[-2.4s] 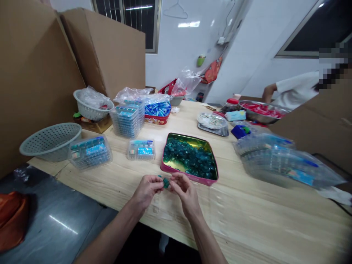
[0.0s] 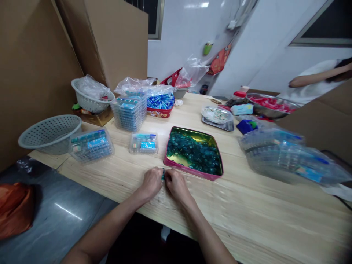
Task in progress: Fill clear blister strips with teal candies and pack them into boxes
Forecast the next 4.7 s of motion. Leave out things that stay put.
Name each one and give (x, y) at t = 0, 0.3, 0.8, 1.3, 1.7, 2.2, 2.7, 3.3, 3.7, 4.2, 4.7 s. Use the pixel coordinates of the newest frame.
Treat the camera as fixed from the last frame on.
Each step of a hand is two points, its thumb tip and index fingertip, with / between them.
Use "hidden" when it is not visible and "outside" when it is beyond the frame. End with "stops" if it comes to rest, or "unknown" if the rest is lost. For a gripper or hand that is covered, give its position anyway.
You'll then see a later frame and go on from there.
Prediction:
teal candy: hidden hidden hidden hidden hidden hidden (164, 181) (165, 184) (164, 191) (161, 192) (161, 192)
left hand: (158, 176)/(163, 176) (161, 176)/(165, 176) (163, 184)/(162, 180) (157, 180)/(162, 181) (160, 182)/(163, 184) (157, 186)/(162, 185) (158, 185)/(162, 189) (161, 183)/(164, 182) (164, 190)/(162, 188) (156, 190)/(159, 189) (157, 190)/(162, 191)
right hand: (168, 176)/(165, 179) (169, 179)/(168, 175) (166, 185)/(166, 180) (167, 180)/(162, 182) (177, 164)/(173, 166) (177, 154)/(174, 153) (168, 183)/(168, 182) (165, 188)/(170, 185) (163, 193)/(169, 193) (164, 192)/(168, 190) (168, 190)/(164, 192)

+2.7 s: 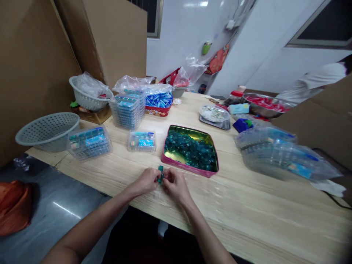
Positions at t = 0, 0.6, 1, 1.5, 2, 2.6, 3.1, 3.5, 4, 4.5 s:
teal candy: (162, 177) (162, 180) (161, 186) (158, 188) stops
teal candy: hidden hidden hidden hidden hidden hidden (163, 181) (160, 185) (157, 189) (155, 193)
left hand: (155, 182)/(159, 185) (158, 179)/(161, 178) (161, 185)/(159, 183) (154, 186)/(156, 185) (154, 186)/(159, 187) (152, 184)/(157, 187) (163, 182)/(164, 177) (159, 189)/(159, 184) (156, 193)/(154, 189) (150, 189)/(155, 191)
right hand: (165, 180)/(165, 178) (162, 184)/(167, 181) (160, 188)/(165, 188) (161, 188)/(165, 186) (165, 186)/(161, 188) (177, 151)/(173, 151) (164, 182)/(167, 180) (159, 189)/(165, 186) (158, 188)/(165, 186) (161, 194)/(159, 194)

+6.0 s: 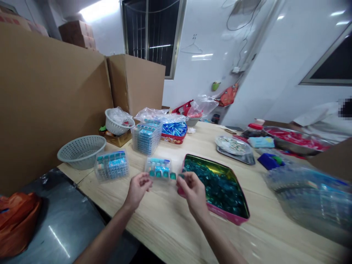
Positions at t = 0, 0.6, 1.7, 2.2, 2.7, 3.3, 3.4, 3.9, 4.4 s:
clear blister strip: (162, 180) (160, 166) (111, 158) stops
clear blister strip: hidden hidden hidden (210, 247) (206, 240) (191, 241) stops
clear box with blue contents: (159, 166) (160, 168) (111, 160) stops
teal candy: (152, 173) (149, 161) hidden hidden hidden hidden hidden hidden hidden
teal candy: (158, 174) (154, 161) hidden hidden hidden hidden hidden hidden hidden
teal candy: (166, 175) (159, 161) hidden hidden hidden hidden hidden hidden hidden
teal candy: (173, 176) (163, 161) hidden hidden hidden hidden hidden hidden hidden
teal candy: hidden hidden hidden hidden hidden (201, 214) (195, 212) (189, 212) (187, 210)
left hand: (153, 180)/(151, 175) (146, 167)/(148, 168) (95, 161)/(84, 154) outside/(234, 243) outside/(236, 262) (189, 238)/(191, 234) (187, 242)/(190, 238) (187, 242)/(192, 237) (188, 242)/(192, 235)
right hand: (178, 176)/(180, 178) (168, 161)/(169, 160) (125, 158)/(129, 156) (242, 239)/(237, 236) (238, 202)/(233, 198) (203, 217)/(199, 212) (198, 216)/(192, 211) (196, 210)/(190, 209) (205, 188)/(201, 187)

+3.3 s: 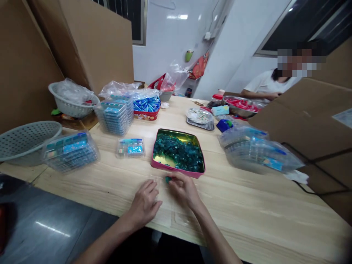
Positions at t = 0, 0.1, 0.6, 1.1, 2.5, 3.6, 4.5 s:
teal candy: (167, 179) (163, 179) (157, 179) stops
left hand: (159, 200)/(161, 196) (157, 203)/(160, 199) (157, 203)/(161, 198) (157, 203)/(161, 197) (155, 185)/(154, 184) (150, 184)/(154, 185) (152, 192)/(155, 191)
right hand: (170, 181)/(167, 177) (166, 181)/(162, 178) (165, 176)/(160, 177) (174, 156)/(171, 156) (159, 186)/(161, 183) (168, 156)/(166, 155) (156, 194)/(157, 194)

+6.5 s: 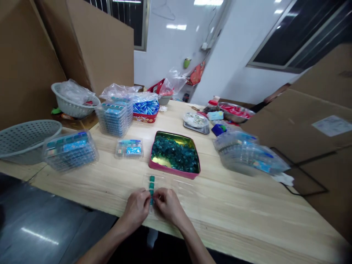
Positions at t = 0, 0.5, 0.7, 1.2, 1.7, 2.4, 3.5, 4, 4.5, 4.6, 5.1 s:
clear blister strip: (153, 198) (153, 198) (153, 198) (153, 198) (153, 198) (149, 203) (128, 147) (120, 138) (66, 143) stops
clear blister strip: (184, 202) (184, 202) (184, 202) (184, 202) (184, 202) (184, 202) hidden hidden hidden hidden (167, 198)
clear box with blue contents: (130, 148) (130, 148) (130, 148) (130, 148) (130, 148) (130, 148) (130, 149) (123, 140) (68, 145) (68, 142) (68, 142)
teal candy: (152, 179) (152, 179) (152, 179) (152, 179) (152, 179) (151, 183) (118, 144) (104, 136) hidden hidden hidden
teal candy: (152, 186) (152, 186) (152, 186) (152, 186) (152, 186) (151, 190) (124, 143) (112, 135) hidden hidden hidden
teal candy: (151, 192) (151, 192) (151, 192) (151, 192) (151, 192) hidden (128, 143) (117, 133) hidden hidden hidden
teal candy: (152, 200) (151, 198) (151, 198) (151, 198) (151, 198) hidden (133, 143) (124, 132) hidden hidden hidden
teal candy: hidden hidden (168, 164) (153, 201) (148, 207) hidden hidden (131, 131) hidden hidden hidden
left hand: (149, 197)/(152, 204) (150, 192)/(153, 197) (151, 186)/(155, 184) (151, 200)/(151, 200) (144, 203)/(147, 209) (129, 196)/(133, 196) (117, 150)/(118, 148) (103, 148)/(103, 139) (42, 150)/(39, 144) (42, 152)/(24, 145) (172, 212)/(177, 198)
right hand: (160, 196)/(155, 198) (180, 162)/(174, 164) (173, 168)/(171, 170) (154, 203)/(157, 201) (155, 201)/(151, 201) (142, 224)/(138, 204) unknown

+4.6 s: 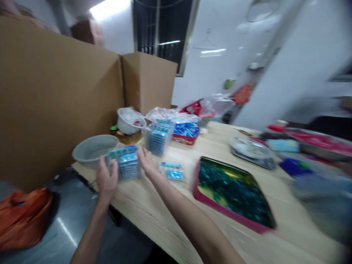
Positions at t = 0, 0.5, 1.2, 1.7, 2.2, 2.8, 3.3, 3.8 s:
clear blister strip: hidden (220, 249) (201, 246) (197, 245) stops
teal candy: hidden hidden (218, 218) (218, 231) (212, 229) (191, 211) (191, 211) (193, 214)
left hand: (112, 163)/(102, 155) outside/(243, 257) (205, 229)/(207, 225) (215, 232)/(211, 228) (209, 228)/(205, 223) (185, 206)/(188, 207) (187, 211)/(191, 215) (189, 210)/(193, 208)
right hand: (137, 152)/(139, 148) (222, 195)/(218, 194) (220, 223)/(218, 215) (220, 239)/(217, 231) (216, 232)/(215, 226) (191, 210)/(195, 211) (195, 213)/(190, 214) (229, 208)/(228, 208)

